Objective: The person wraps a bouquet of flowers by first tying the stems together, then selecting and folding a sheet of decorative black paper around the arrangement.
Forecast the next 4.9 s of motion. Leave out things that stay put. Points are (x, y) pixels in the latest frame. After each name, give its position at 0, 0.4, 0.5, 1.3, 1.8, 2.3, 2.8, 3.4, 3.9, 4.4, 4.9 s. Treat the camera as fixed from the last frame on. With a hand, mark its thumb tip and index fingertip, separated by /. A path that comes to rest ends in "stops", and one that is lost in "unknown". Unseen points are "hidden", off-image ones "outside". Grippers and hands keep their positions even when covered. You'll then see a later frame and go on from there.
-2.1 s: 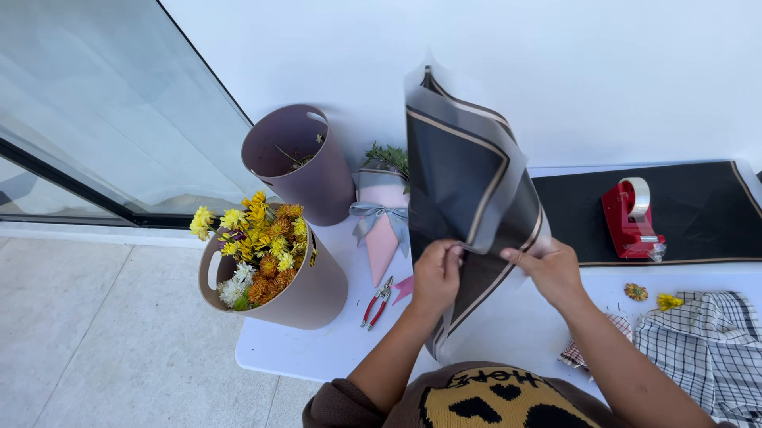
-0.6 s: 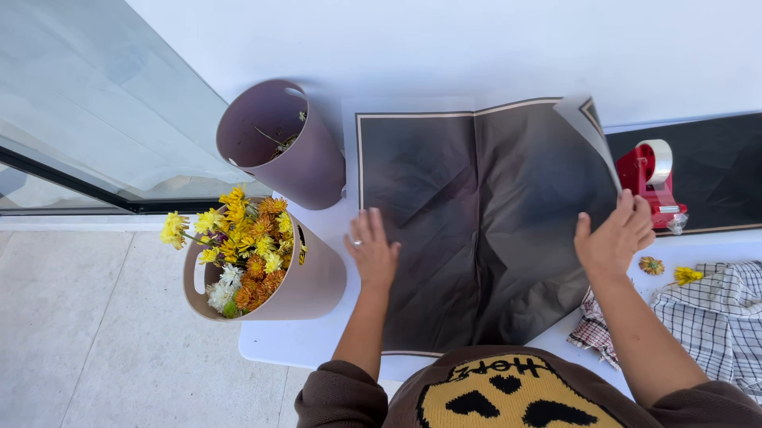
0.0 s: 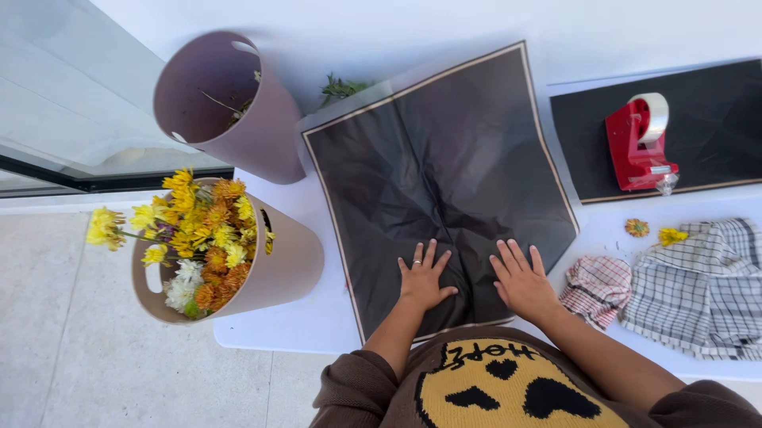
black wrapping paper sheet with gold border: (438, 202) (433, 206) (438, 208) (444, 228) (456, 237) (479, 237) (478, 236) (477, 235) (481, 228) stops
left hand: (456, 292)/(448, 254) (475, 288)/(457, 255) (490, 289)/(469, 256) (492, 297)/(463, 265) (503, 312)/(475, 269) (505, 318)/(482, 263) (500, 313)/(479, 248) (494, 268)/(472, 245) (495, 269)/(476, 238) (469, 291)/(470, 268) (469, 296)/(468, 289)
right hand: (495, 289)/(490, 261) (524, 304)/(519, 279) (526, 309)/(511, 280) (602, 281)/(598, 269) (634, 240)/(622, 223) (659, 234)/(647, 228) (662, 237)/(664, 234) (666, 243)/(673, 241) (648, 247)/(656, 236) (517, 307)/(513, 283) (511, 289)/(513, 285)

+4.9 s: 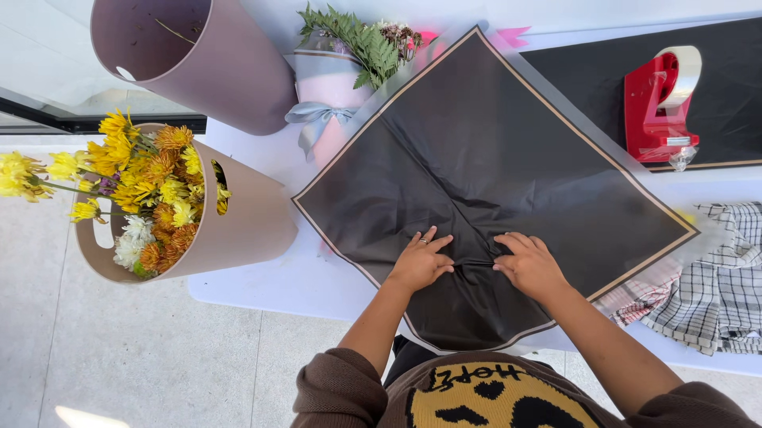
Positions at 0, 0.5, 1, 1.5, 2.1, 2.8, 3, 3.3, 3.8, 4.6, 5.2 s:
black wrapping paper sheet with gold border: (476, 202) (465, 232) (489, 212) (467, 190) (480, 187) (484, 180) (484, 180) (487, 176) (495, 171) (471, 210) (472, 206)
left hand: (451, 271)/(451, 264) (451, 263)/(445, 266) (384, 280)/(408, 253) (379, 214)/(364, 224) (374, 199)/(357, 202) (366, 195)/(361, 204) (358, 204)/(357, 208) (364, 193)/(354, 197) (367, 181)/(356, 189) (348, 236)/(338, 246) (372, 217)/(361, 219)
right hand: (496, 268)/(498, 263) (499, 263)/(498, 274) (539, 235)/(527, 239) (589, 185)/(551, 214) (582, 202)/(603, 204) (606, 198)/(618, 212) (617, 193)/(626, 207) (617, 192)/(628, 207) (485, 239)/(479, 214) (500, 278)/(488, 260) (459, 267)/(474, 241)

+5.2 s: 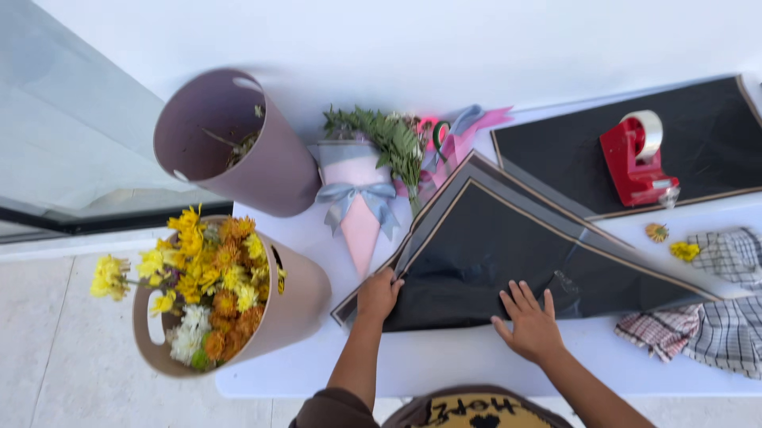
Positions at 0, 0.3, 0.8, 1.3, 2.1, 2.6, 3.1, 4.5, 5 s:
black wrapping paper sheet with gold border: (494, 259) (493, 254) (492, 245) (499, 245) (492, 242) (498, 238) (494, 239) (507, 241) (508, 239)
left hand: (401, 281)/(392, 284) (397, 262)/(387, 265) (396, 245)/(388, 249) (399, 238)/(392, 241) (485, 286)/(482, 265) (460, 301)/(468, 286) (489, 297)/(486, 277) (498, 292)/(497, 286) (480, 283)/(479, 285)
right hand: (494, 319)/(501, 292) (482, 292)/(498, 267) (479, 275)/(495, 252) (483, 269)/(501, 248) (488, 262)/(495, 242) (498, 267)/(509, 245) (506, 268)/(516, 243) (504, 295)/(514, 268) (502, 297)/(514, 270)

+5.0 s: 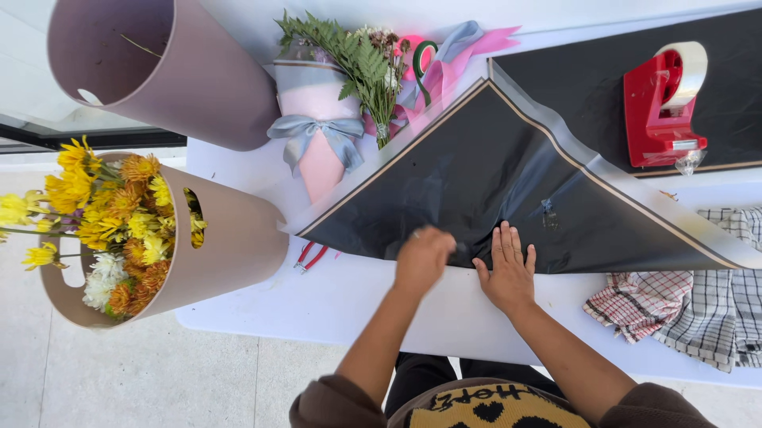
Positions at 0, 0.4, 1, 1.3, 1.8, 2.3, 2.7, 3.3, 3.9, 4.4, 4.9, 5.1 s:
black wrapping paper sheet with gold border: (494, 196) (496, 199) (495, 199) (495, 195) (498, 197) (492, 193) (489, 192) (491, 194) (491, 198) (490, 201) (481, 212) (481, 217)
left hand: (450, 245)/(450, 247) (469, 308)/(457, 305) (461, 312)/(474, 311) (468, 312)/(477, 308) (464, 308)/(462, 310) (463, 302)/(457, 300) (464, 329)/(459, 299) (441, 305)/(441, 307) (463, 305)/(442, 309) (464, 273)/(471, 263) (465, 271)/(457, 263) (457, 298)/(451, 265)
right hand: (476, 260)/(495, 232) (477, 260)/(496, 231) (477, 260)/(498, 230) (476, 260)/(497, 230) (475, 261)/(488, 228) (477, 262)/(490, 230) (476, 264)/(491, 229) (477, 263)/(492, 229) (477, 263)/(491, 229) (477, 263)/(490, 231) (524, 273)/(512, 259) (526, 273)/(517, 266)

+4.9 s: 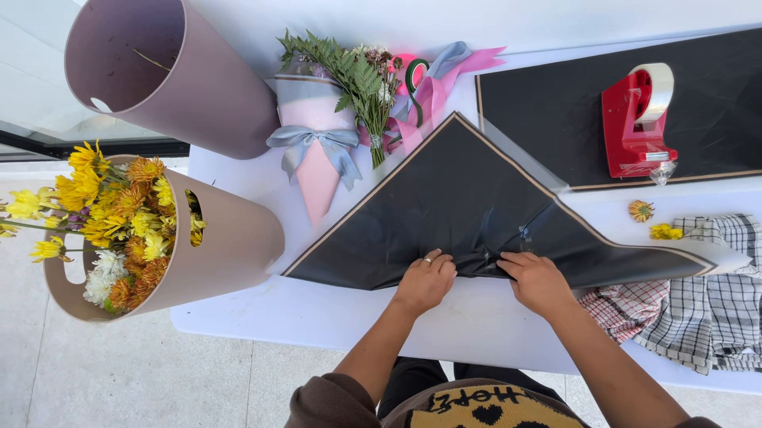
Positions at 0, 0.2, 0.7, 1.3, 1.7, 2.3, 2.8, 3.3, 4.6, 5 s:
black wrapping paper sheet with gold border: (470, 220) (470, 224) (472, 236) (477, 233) (467, 229) (465, 226) (464, 230) (464, 229) (463, 223) (475, 210)
left hand: (454, 276)/(447, 269) (447, 303)/(442, 271) (420, 283)/(422, 271) (381, 283)/(384, 271) (380, 262)/(372, 250) (366, 254)/(371, 255) (453, 267)/(460, 242) (456, 268)/(450, 235) (439, 261)/(440, 234) (378, 285)/(381, 265)
right hand: (512, 278)/(500, 265) (513, 278)/(505, 272) (515, 278)/(520, 275) (540, 275)/(544, 270) (541, 265)/(564, 252) (528, 247)/(573, 249) (528, 248)/(556, 234) (527, 240)/(558, 234) (438, 271)/(439, 242) (461, 255)/(464, 228)

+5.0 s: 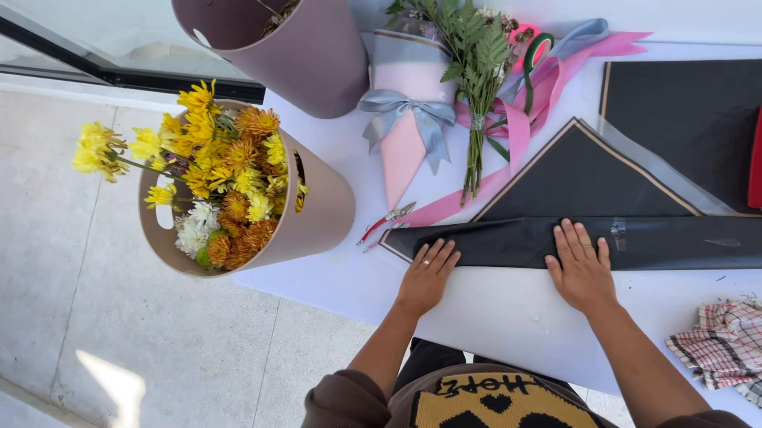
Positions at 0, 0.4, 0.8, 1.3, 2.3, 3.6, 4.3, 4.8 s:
black wrapping paper sheet with gold border: (577, 214) (580, 211) (579, 206) (562, 220) (559, 230) (559, 238) stops
left hand: (450, 273)/(458, 254) (422, 258)/(426, 260) (413, 249)/(414, 253) (455, 285)/(440, 295) (513, 261)/(520, 229) (519, 278)/(521, 244) stops
right hand: (547, 259)/(555, 230) (533, 245)/(558, 223) (531, 241)/(567, 220) (505, 246)/(541, 228) (609, 276)/(629, 253) (575, 273)/(581, 275) (656, 249)/(660, 255) (690, 247)/(694, 238)

